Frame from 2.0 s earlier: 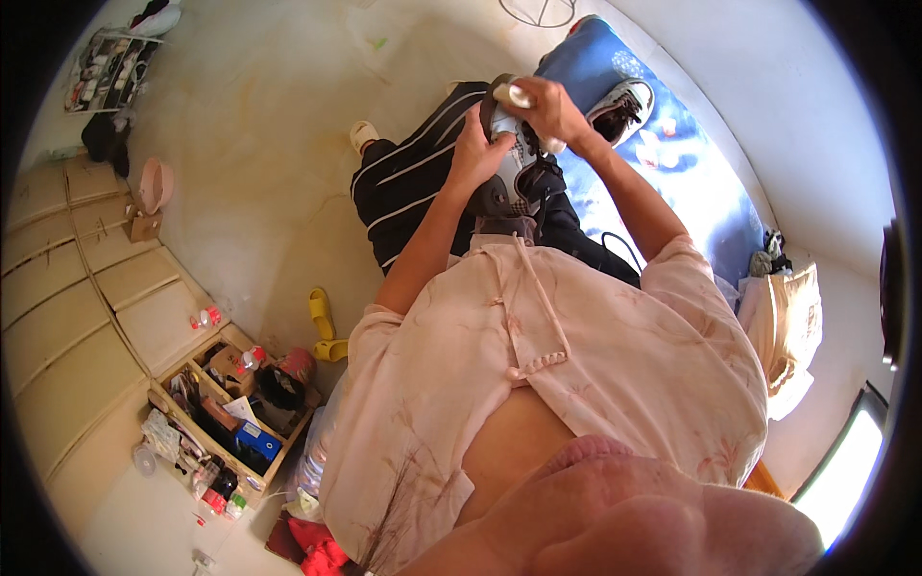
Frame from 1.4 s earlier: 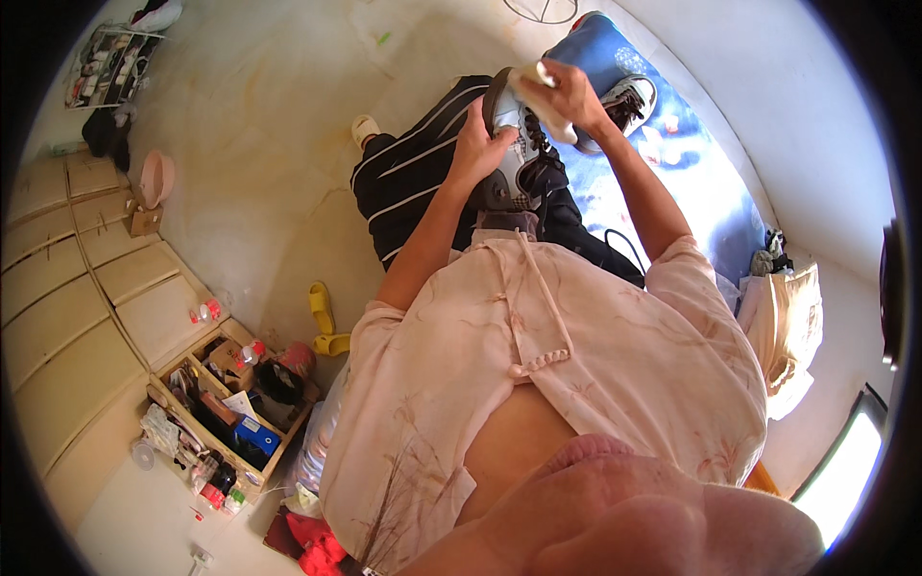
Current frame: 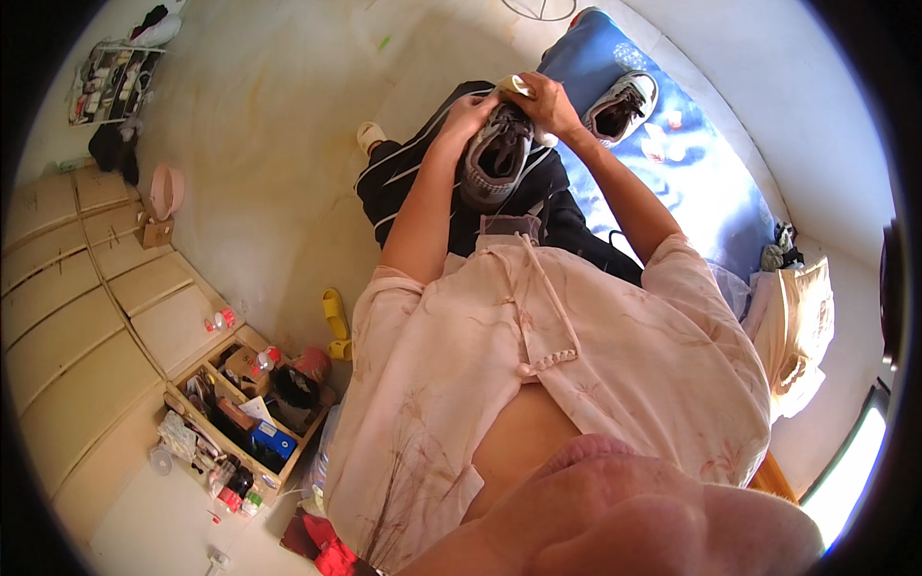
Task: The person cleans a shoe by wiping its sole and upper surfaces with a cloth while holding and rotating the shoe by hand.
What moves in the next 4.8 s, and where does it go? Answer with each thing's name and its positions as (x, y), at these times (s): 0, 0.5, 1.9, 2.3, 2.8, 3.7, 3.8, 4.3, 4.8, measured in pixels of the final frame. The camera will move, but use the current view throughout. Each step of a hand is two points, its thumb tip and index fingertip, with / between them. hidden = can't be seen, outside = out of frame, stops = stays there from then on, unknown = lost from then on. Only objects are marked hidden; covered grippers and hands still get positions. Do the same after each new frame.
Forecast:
white cleaning cloth: (523, 99) (523, 102) (540, 95) (533, 108) (523, 104) (534, 108) (545, 105) (529, 109) (523, 106)
left hand: (502, 89)/(495, 105) (500, 98)/(487, 111) (495, 95)/(481, 107) (496, 97)/(482, 107) (494, 100)/(478, 110) (492, 100)/(478, 109) (492, 99)/(479, 108) stops
right hand: (508, 89)/(513, 73) (519, 95)/(517, 80) (517, 79)/(520, 65) (522, 99)/(518, 86) (516, 97)/(507, 82) (517, 103)/(514, 91) (521, 96)/(528, 84) (507, 101)/(508, 87) (509, 101)/(506, 84)

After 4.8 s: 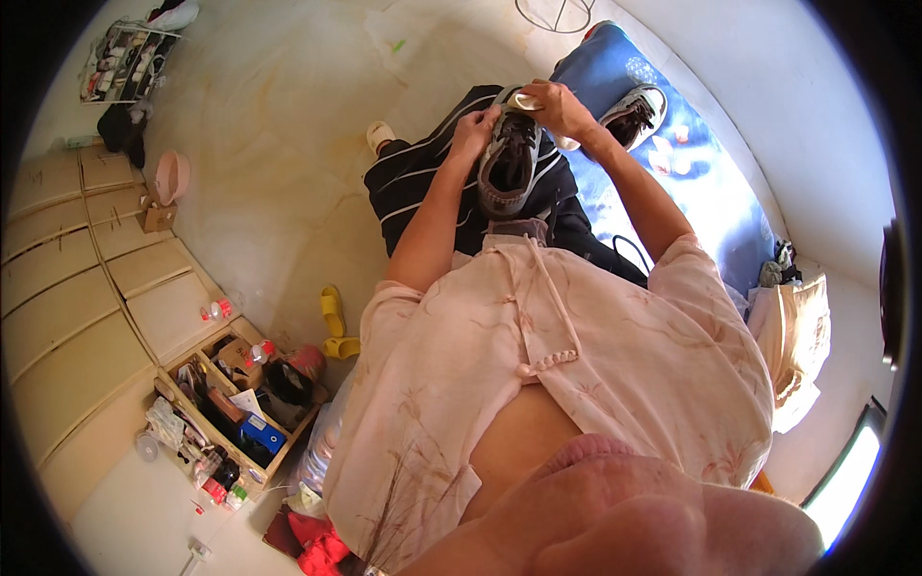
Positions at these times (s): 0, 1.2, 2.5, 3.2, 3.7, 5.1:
gray and light blue sneaker: (510, 153) (513, 150) (507, 150) (500, 169) (509, 174) (511, 160)
white cleaning cloth: (534, 111) (555, 91) (550, 115) (553, 141) (558, 127) (534, 128)
left hand: (497, 101)/(490, 113) (502, 100)/(493, 112) (493, 100)/(485, 114) (505, 120)/(509, 129) (514, 119)/(509, 119) (512, 134)/(491, 111)
right hand: (521, 105)/(519, 89) (535, 75)/(542, 61) (530, 101)/(532, 89) (537, 128)/(540, 116) (544, 118)/(542, 101) (524, 121)/(512, 100)

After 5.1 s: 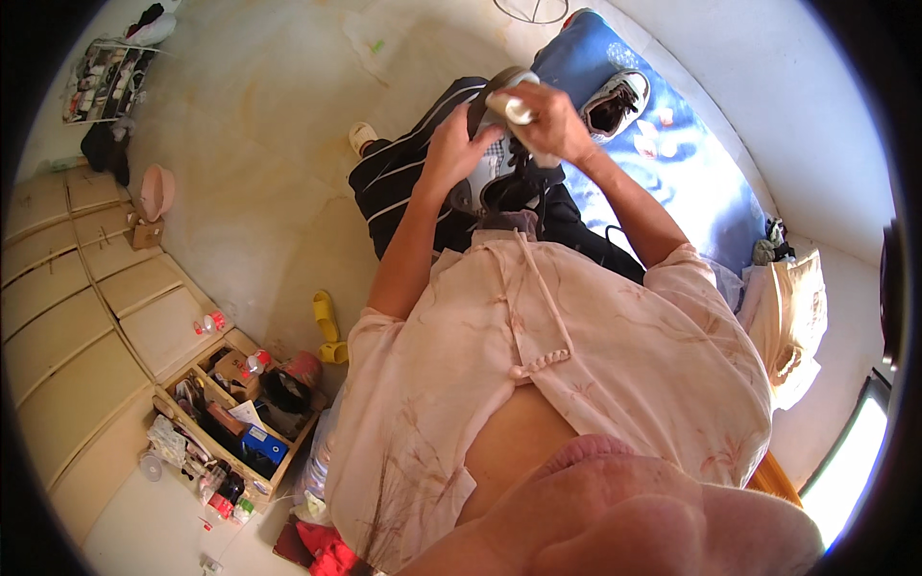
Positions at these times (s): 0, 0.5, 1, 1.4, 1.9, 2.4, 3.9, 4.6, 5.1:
white cleaning cloth: (519, 118) (539, 102) (532, 107) (528, 97) (546, 94) (509, 134) (532, 106) (527, 107) (514, 134)
left hand: (497, 126)/(474, 104) (509, 129)/(479, 116) (506, 131)/(479, 116) (509, 131)/(480, 116) (504, 136)/(474, 98) (497, 142)/(472, 103) (504, 137)/(468, 95) stops
right hand: (509, 112)/(495, 92) (528, 87)/(528, 73) (514, 95)/(517, 80) (525, 91)/(518, 71) (531, 77)/(536, 66) (511, 136)/(494, 113) (517, 92)/(522, 79) (511, 98)/(515, 80) (508, 133)/(497, 112)

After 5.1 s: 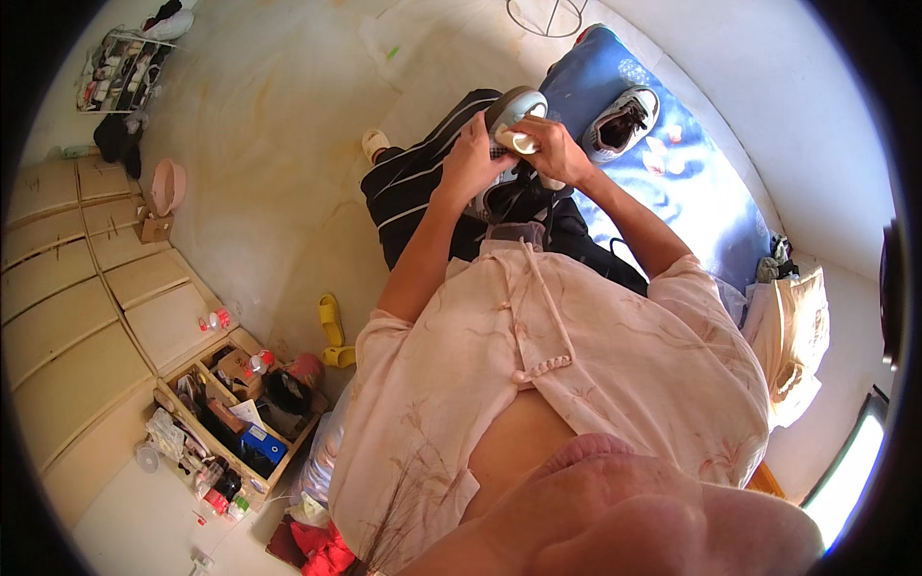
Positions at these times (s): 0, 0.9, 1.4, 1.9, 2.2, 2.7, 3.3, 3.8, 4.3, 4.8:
white cleaning cloth: (524, 147) (537, 124) (539, 131) (544, 121) (534, 154) (549, 120) (543, 124) (536, 136) (542, 132) (545, 128)
left hand: (517, 156)/(477, 107) (522, 164)/(478, 107) (522, 163)/(477, 108) (519, 162)/(479, 108) (520, 163)/(475, 107) (521, 162)/(474, 106) (519, 162)/(472, 108) (517, 164)/(467, 110) (508, 141)/(479, 115) (495, 163)/(486, 162)
right hand: (519, 146)/(509, 125) (527, 119)/(526, 97) (526, 125)/(527, 105) (531, 113)/(536, 96) (522, 154)/(522, 137) (534, 105)/(541, 89) (529, 115)/(537, 100) (523, 122)/(529, 108) (525, 116)/(532, 103) (531, 109)/(538, 105)

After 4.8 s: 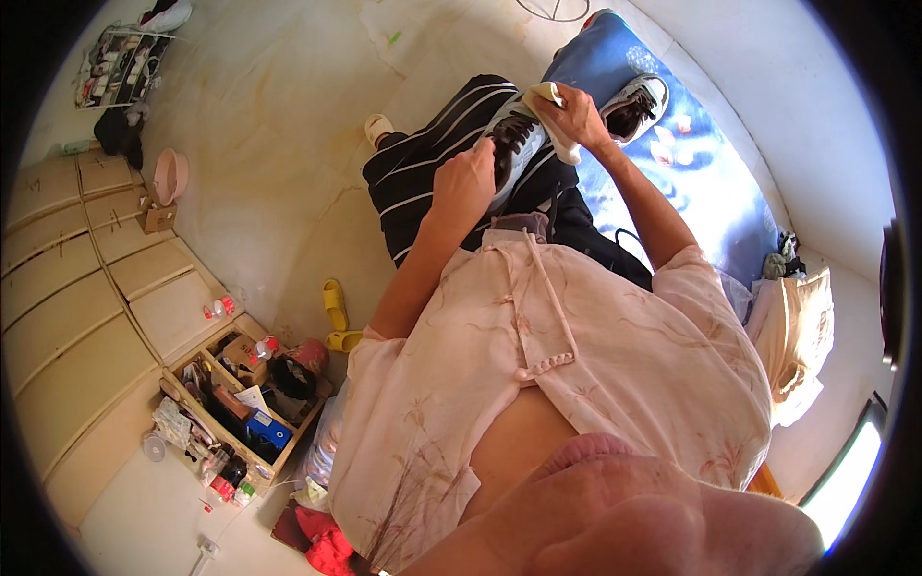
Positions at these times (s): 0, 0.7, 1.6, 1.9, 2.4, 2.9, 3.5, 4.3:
gray and light blue sneaker: (510, 148) (511, 153) (491, 160) (490, 161) (499, 160) stops
white cleaning cloth: (549, 115) (550, 113) (530, 114) (536, 115) (540, 118) (542, 120) (549, 143) (565, 103)
left hand: (496, 152)/(487, 151) (490, 146)/(485, 131) (471, 141)/(475, 131) (471, 130)/(478, 121) (485, 152)/(501, 136) (476, 145)/(492, 129) (458, 137)/(475, 115) (455, 148)/(473, 125)
right hand: (534, 96)/(542, 92) (534, 97)/(542, 92) (513, 96)/(524, 91) (518, 97)/(528, 90) (524, 100)/(532, 91) (529, 101)/(531, 91) (544, 128)/(536, 107) (549, 89)/(544, 82)

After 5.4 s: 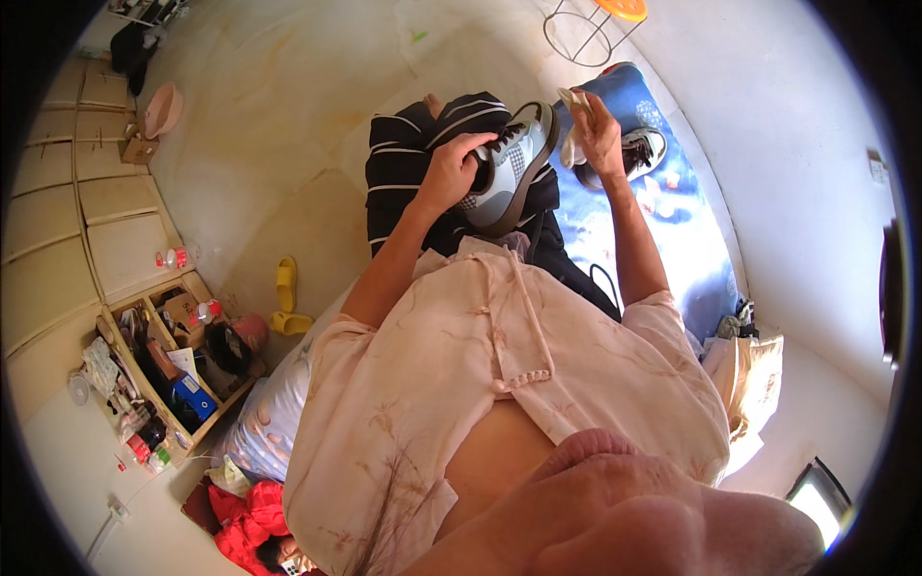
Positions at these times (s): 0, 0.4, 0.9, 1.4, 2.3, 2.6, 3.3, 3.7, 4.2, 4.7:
gray and light blue sneaker: (510, 167) (504, 168) (502, 164) (498, 161) (519, 175) (525, 180) (533, 181) (532, 179) (535, 176) (526, 155)
white cleaning cloth: (573, 121) (546, 133) (560, 146) (533, 175) (561, 127) (562, 124) (566, 130) (564, 130) (566, 130) (598, 125)
left hand: (470, 149)/(494, 129) (467, 150)/(487, 128) (465, 149)/(485, 126) (458, 144)/(479, 122) (480, 157)/(505, 136) (494, 161)/(520, 141) (502, 162)/(530, 145) (501, 160)/(528, 143) (503, 162)/(530, 145) (491, 156)/(525, 143)
right hand: (572, 105)/(573, 93) (547, 129)/(549, 113) (556, 137)/(557, 119) (538, 169)/(536, 149) (559, 113)/(559, 98) (556, 107)/(558, 91) (564, 113)/(566, 98) (562, 111)/(564, 97) (564, 114)/(567, 100) (596, 107)/(600, 98)

